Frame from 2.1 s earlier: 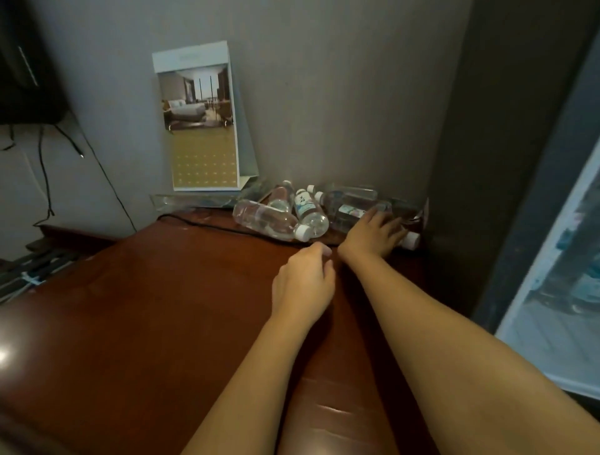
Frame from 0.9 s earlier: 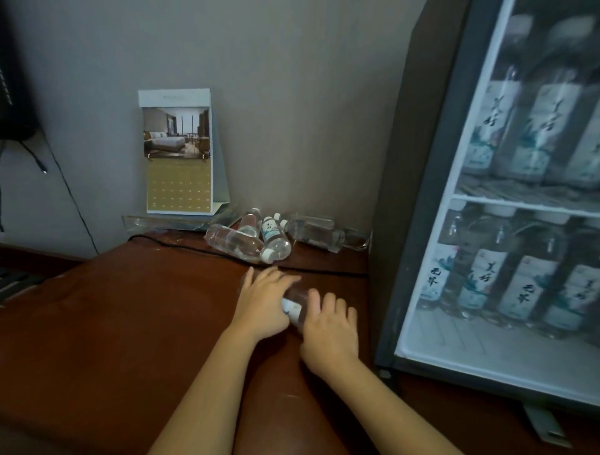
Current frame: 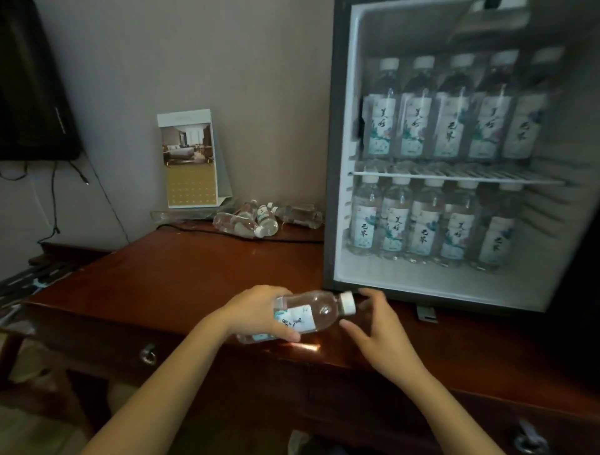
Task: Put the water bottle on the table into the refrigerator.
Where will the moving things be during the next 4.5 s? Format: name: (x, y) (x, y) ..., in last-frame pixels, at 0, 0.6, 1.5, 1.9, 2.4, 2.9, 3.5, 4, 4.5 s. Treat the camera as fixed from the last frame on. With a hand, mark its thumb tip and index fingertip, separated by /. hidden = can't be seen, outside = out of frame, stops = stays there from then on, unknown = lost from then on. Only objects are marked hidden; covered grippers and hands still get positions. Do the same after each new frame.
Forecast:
clear water bottle with white cap: (292, 316) outside hidden outside outside outside hidden hidden hidden
left hand: (299, 338)/(295, 313) outside unknown
right hand: (338, 321)/(354, 288) (583, 379)/outside unknown

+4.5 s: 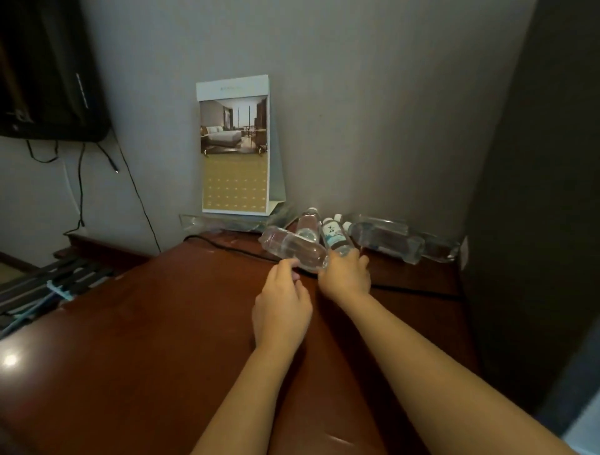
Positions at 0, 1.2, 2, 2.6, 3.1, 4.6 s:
clear water bottle with white cap: (337, 240) (346, 241) (390, 356) outside hidden hidden
left hand: (297, 279)/(299, 257) (310, 282)/(311, 262) (323, 306)/(333, 295) outside/(437, 422) unknown
right hand: (321, 266)/(331, 251) (338, 252)/(333, 249) (383, 404)/(378, 332) outside unknown

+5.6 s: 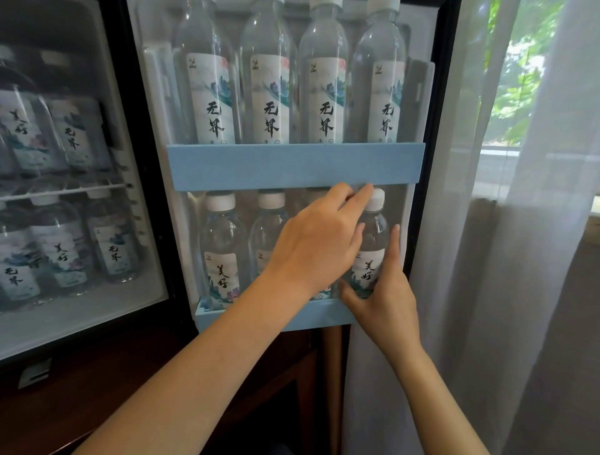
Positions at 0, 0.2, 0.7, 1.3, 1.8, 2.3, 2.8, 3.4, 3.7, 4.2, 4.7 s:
clear water bottle with white cap: (368, 251) (369, 251) (362, 248) (363, 253) (353, 255) hidden hidden hidden hidden hidden hidden
left hand: (361, 221)/(370, 181) (358, 226)/(363, 192) (312, 264)/(320, 261) (246, 274)/(256, 270) (176, 290)/(184, 286) outside outside outside outside outside outside
right hand: (335, 284)/(398, 225) (337, 282)/(398, 226) (340, 279)/(389, 223) (340, 276)/(395, 231) (215, 270)/(220, 247) outside outside outside outside outside outside

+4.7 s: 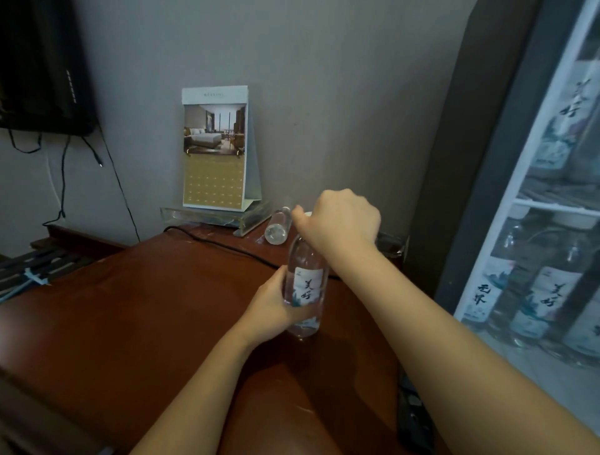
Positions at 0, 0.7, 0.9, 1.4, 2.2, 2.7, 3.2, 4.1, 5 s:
clear water bottle with white cap: (306, 281) (382, 425) outside outside outside outside outside stops
clear water bottle with white cap: (278, 226) (278, 226) (278, 226) (278, 226) (278, 226) (278, 226) (278, 226) (278, 226) (265, 244)
left hand: (325, 312)/(310, 277) outside/(381, 404) outside outside outside outside outside (253, 256)/(253, 237) (249, 242)/(256, 242)
right hand: (297, 198)/(319, 210) (361, 447)/(364, 394) outside outside outside outside outside (278, 238)/(292, 228) (266, 237)/(257, 245)

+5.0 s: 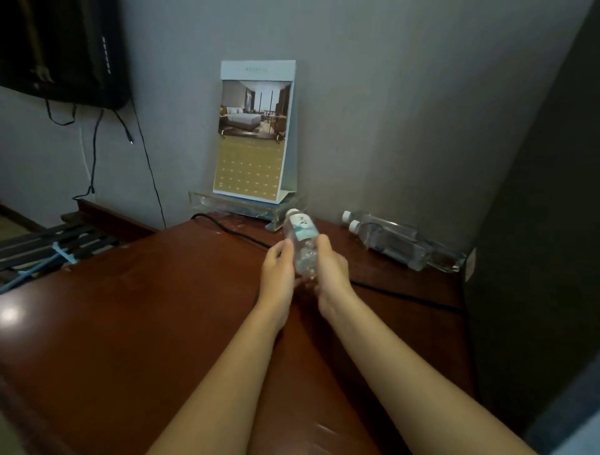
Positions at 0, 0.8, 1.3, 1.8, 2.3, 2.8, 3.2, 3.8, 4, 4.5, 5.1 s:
clear water bottle with white cap: (304, 244) (405, 264) outside outside outside outside outside outside stops
clear water bottle with white cap: (390, 243) (390, 243) (390, 243) (390, 243) (390, 243) (390, 243) (390, 243) (390, 243) (390, 243) (389, 240) (350, 231)
left hand: (290, 242)/(296, 242) (441, 227)/(426, 189) unknown
right hand: (311, 238)/(299, 247) (460, 330)/(447, 276) unknown

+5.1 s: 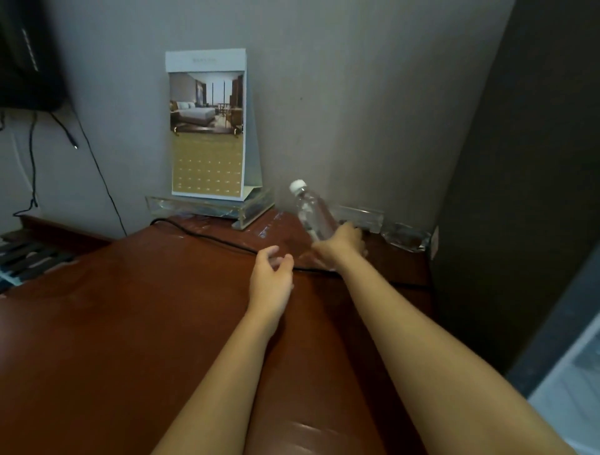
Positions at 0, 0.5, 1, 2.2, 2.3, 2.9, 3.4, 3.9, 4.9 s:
clear water bottle with white cap: (318, 221) (302, 292) (363, 393) hidden hidden outside outside hidden hidden
clear water bottle with white cap: (356, 219) (356, 219) (356, 219) (356, 219) (356, 219) (356, 219) (356, 219) (356, 219) (325, 256)
left hand: (285, 253)/(279, 244) (303, 251)/(306, 241) (361, 340)/(342, 284) unknown
right hand: (307, 246)/(341, 229) (293, 326)/(303, 305) outside/(349, 384) outside outside outside outside outside/(576, 297) (332, 269)/(344, 239)

